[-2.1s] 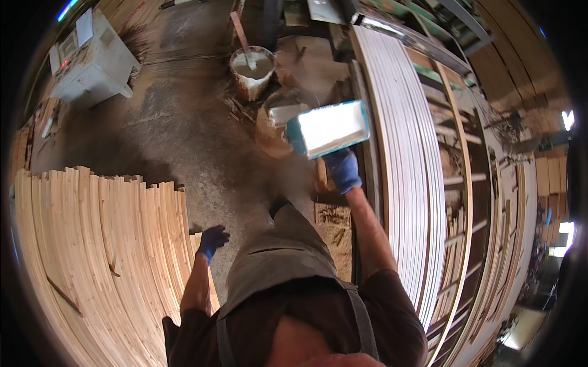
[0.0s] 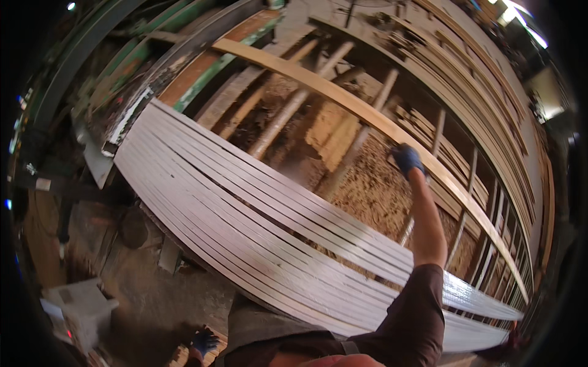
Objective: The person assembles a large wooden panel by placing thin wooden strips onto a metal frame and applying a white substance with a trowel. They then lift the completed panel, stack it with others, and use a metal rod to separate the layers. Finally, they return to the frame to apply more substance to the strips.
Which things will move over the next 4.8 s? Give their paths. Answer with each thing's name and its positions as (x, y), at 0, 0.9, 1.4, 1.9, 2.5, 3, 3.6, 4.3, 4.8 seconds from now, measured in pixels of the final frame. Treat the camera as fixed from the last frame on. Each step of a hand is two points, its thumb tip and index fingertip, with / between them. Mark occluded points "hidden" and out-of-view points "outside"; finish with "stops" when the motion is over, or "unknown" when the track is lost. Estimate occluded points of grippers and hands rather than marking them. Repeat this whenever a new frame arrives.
bunch of long glue-edged wooden strips: (322, 218) (310, 212) (363, 157) (389, 173) (400, 120) (380, 135) (377, 168) (396, 110) (415, 118)
bunch of long glue-edged wooden strips: (299, 246) (299, 246) (299, 246) (299, 246) (299, 246) (299, 246) (299, 246) (299, 246) (291, 257)
left hand: (202, 327)/(214, 330) (205, 309)/(211, 312) (202, 297)/(208, 302) (204, 287)/(211, 292) (192, 301)/(197, 304) (201, 283)/(208, 288) (209, 296)/(215, 301) (204, 324)/(211, 326) (218, 308)/(223, 309)
right hand: (390, 147)/(396, 151) (362, 223)/(352, 219) (411, 137)/(408, 144) (388, 203)/(375, 203) (417, 147)/(408, 141) (409, 174)/(404, 170) (378, 217)/(370, 222) (407, 141)/(400, 150) (345, 257)/(337, 256)

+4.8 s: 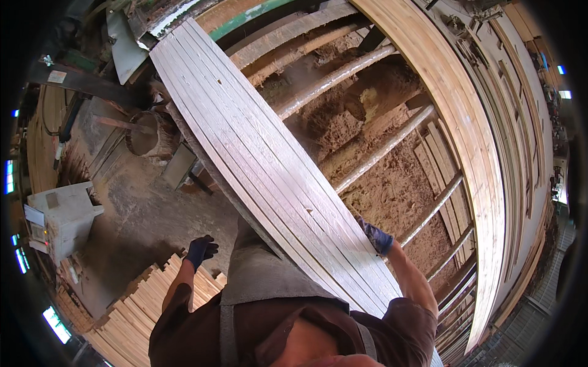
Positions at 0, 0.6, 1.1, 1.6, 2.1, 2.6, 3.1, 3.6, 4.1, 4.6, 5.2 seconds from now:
bunch of long glue-edged wooden strips: (317, 206) (457, 157) (439, 165) (448, 164) (436, 147) (435, 153) (419, 149) (414, 144) (415, 166) (399, 160) (416, 154)
left hand: (210, 237)/(213, 239) (208, 223)/(213, 227) (209, 213)/(213, 217) (213, 214)/(217, 217) (209, 220)/(214, 226) (208, 226)/(211, 226) (203, 224)/(207, 227) (205, 221)/(210, 225) (210, 211)/(215, 218) (206, 216)/(210, 221) (208, 219)/(211, 222)
right hand: (359, 224)/(350, 220) (453, 197)/(448, 184) (432, 193)/(426, 188) (416, 209)/(426, 202) (435, 165)/(436, 161) (440, 169)/(446, 164) (431, 131)/(449, 123) (423, 144)/(445, 132) (385, 184)/(411, 172) (369, 225)/(396, 206) (408, 193)/(428, 181)

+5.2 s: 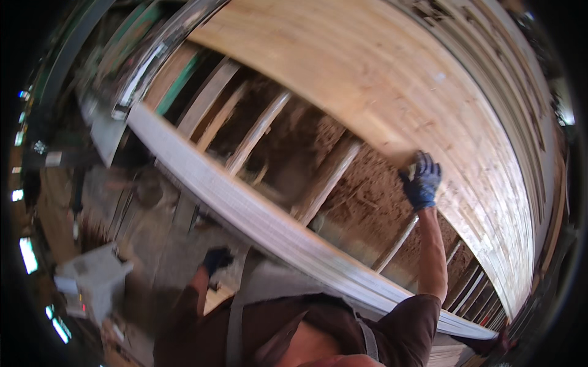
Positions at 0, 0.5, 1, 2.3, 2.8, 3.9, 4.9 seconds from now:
bunch of long glue-edged wooden strips: (294, 243) (294, 229) (323, 176) (355, 204) (342, 161) (315, 167) hidden
left hand: (227, 249)/(231, 251) (272, 244)/(281, 244) (312, 191)/(312, 195) (271, 159)/(285, 162) (309, 151)/(308, 154) (222, 243)/(234, 242) (235, 300)/(239, 296)
right hand: (402, 171)/(418, 152) (345, 246)/(339, 244) (384, 238)/(373, 236) (371, 233)/(366, 227) (371, 229)/(370, 224) (319, 218)/(330, 192) (182, 194)/(180, 181)

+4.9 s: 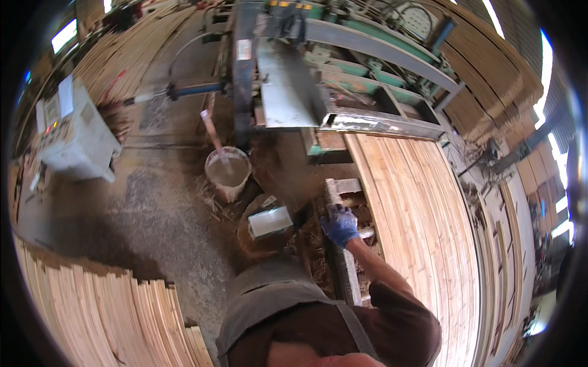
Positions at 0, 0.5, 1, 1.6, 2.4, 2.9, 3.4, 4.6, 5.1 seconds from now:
left hand: (209, 316)/(216, 316) (264, 171)/(263, 166) (342, 104)/(344, 96) (336, 104)/(342, 98) (343, 136)/(347, 128) (367, 296)/(365, 277) (221, 241)/(217, 233) (199, 307)/(201, 308) (225, 193)/(222, 183)
right hand: (325, 219)/(330, 210) (324, 217)/(338, 201) (324, 216)/(336, 201) (324, 217)/(333, 202) (328, 214)/(337, 202) (330, 212)/(339, 197) (331, 215)/(341, 202) (322, 133)/(324, 132) (336, 169)/(342, 161)

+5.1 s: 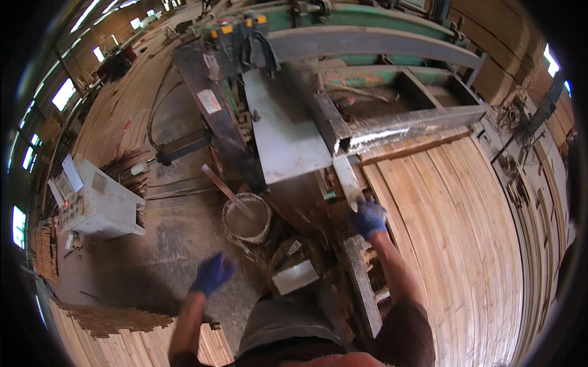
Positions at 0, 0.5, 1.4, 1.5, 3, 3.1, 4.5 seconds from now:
left hand: (234, 272)/(229, 262) (273, 44)/(264, 26) (193, 313)/(194, 315) (191, 314)/(192, 317) (108, 183)/(111, 184) (114, 145)/(116, 147) (152, 81)/(152, 83)
right hand: (353, 214)/(359, 201) (373, 319)/(381, 320) (413, 305)/(430, 305) (415, 306)/(430, 307) (118, 111)/(119, 116) (130, 101)/(132, 105) (189, 63)/(189, 66)

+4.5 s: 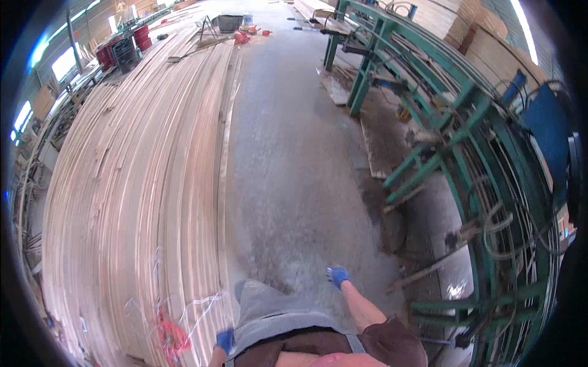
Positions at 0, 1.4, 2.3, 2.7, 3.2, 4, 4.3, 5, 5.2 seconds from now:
left hand: (234, 328)/(235, 330) (216, 67)/(217, 69) (235, 31)/(237, 32) (256, 30)/(257, 32) (279, 14)/(281, 15) (304, 19)/(304, 20) (319, 15)/(319, 17) (327, 18)/(326, 20) (333, 17)/(332, 19)
right hand: (330, 268)/(325, 271) (262, 16)/(263, 19) (282, 6)/(282, 7) (297, 7)/(297, 9) (322, 23)/(321, 24) (344, 24)/(343, 25) (339, 21)/(338, 23) (339, 24)/(338, 26) (344, 22)/(345, 26)

